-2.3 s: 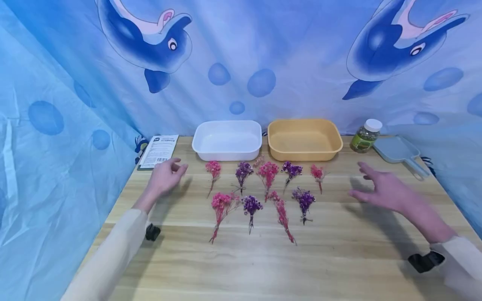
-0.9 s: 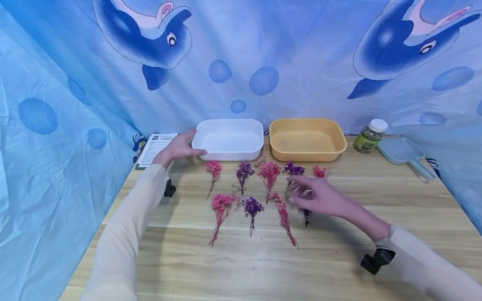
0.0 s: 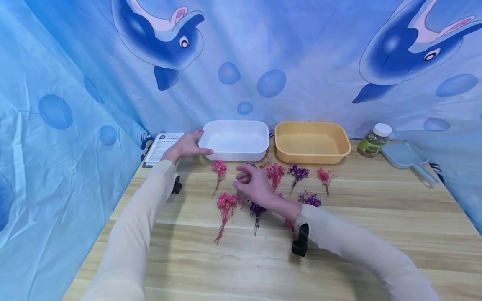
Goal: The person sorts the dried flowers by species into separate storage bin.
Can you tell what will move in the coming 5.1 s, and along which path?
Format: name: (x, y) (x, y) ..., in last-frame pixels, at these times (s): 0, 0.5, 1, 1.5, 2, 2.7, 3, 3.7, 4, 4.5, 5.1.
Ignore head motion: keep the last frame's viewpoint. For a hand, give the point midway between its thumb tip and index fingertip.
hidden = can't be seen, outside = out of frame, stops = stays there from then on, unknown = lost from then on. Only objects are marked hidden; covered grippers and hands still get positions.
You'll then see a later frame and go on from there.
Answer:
pink dried flower sprig: (219, 172) (219, 172) (219, 172) (219, 172) (218, 170) (217, 170) (215, 170) (211, 171) stops
right hand: (230, 178) (219, 174) (219, 172) (213, 175) (212, 176) (214, 178) (214, 178) (209, 177) (209, 175) (208, 174) (215, 175)

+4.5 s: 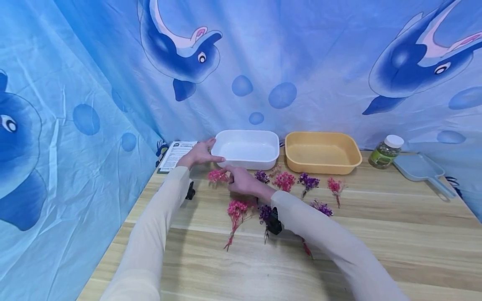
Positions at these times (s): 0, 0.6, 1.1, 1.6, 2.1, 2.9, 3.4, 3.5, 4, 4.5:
pink dried flower sprig: (220, 176) (223, 177) (232, 174) (240, 157) (241, 148) (235, 148) (241, 158) stops
right hand: (221, 180) (228, 181) (239, 177) (246, 160) (246, 151) (240, 148) (242, 145) (242, 145) (247, 144) (272, 165)

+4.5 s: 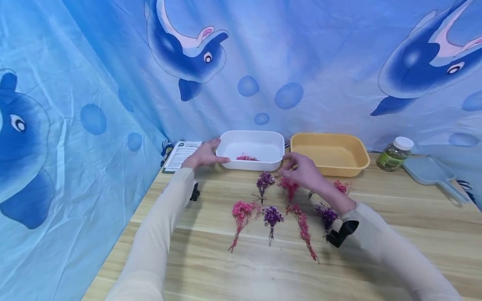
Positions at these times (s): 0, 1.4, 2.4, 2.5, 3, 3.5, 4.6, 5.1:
bushy pink dried flower sprig: (289, 186) (289, 186) (289, 185) (289, 185) (290, 182) (291, 183) (288, 167) (279, 152)
right hand: (278, 166) (286, 186) (286, 185) (287, 185) (288, 184) (286, 184) (287, 169) (278, 154)

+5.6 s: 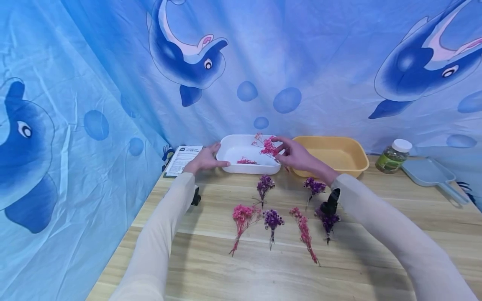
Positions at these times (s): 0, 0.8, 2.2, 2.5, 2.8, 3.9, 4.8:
bushy pink dried flower sprig: (270, 148) (256, 146) (251, 156) stops
right hand: (270, 149) (254, 146) (272, 140) (291, 143) (309, 153) (349, 186) (344, 194)

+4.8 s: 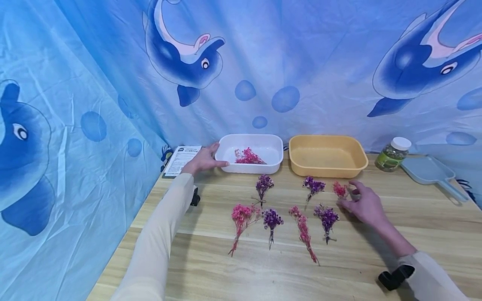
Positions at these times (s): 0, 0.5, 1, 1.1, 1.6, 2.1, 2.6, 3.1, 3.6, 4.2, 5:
small pink dried flower sprig: (340, 191) (341, 192) (339, 192) (339, 192) (344, 187) (337, 177) (314, 164) (294, 154) (279, 148) (264, 142) (259, 144)
right hand: (343, 193) (342, 194) (342, 195) (342, 195) (344, 189) (337, 180) (315, 166) (293, 153) (278, 147) (264, 142) (259, 142)

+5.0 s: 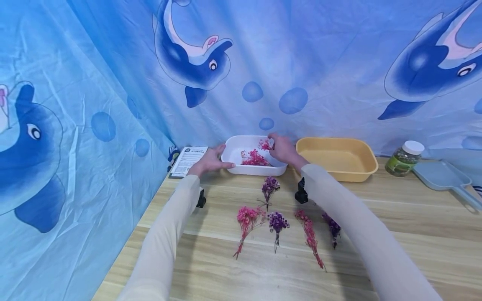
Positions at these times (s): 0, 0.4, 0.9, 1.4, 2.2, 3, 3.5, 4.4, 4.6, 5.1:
small pink dried flower sprig: (266, 145) (269, 160) stops
right hand: (265, 144) (265, 146) (263, 158) (254, 202) (245, 223) (241, 223) (238, 225) (243, 223) (243, 224) (238, 225)

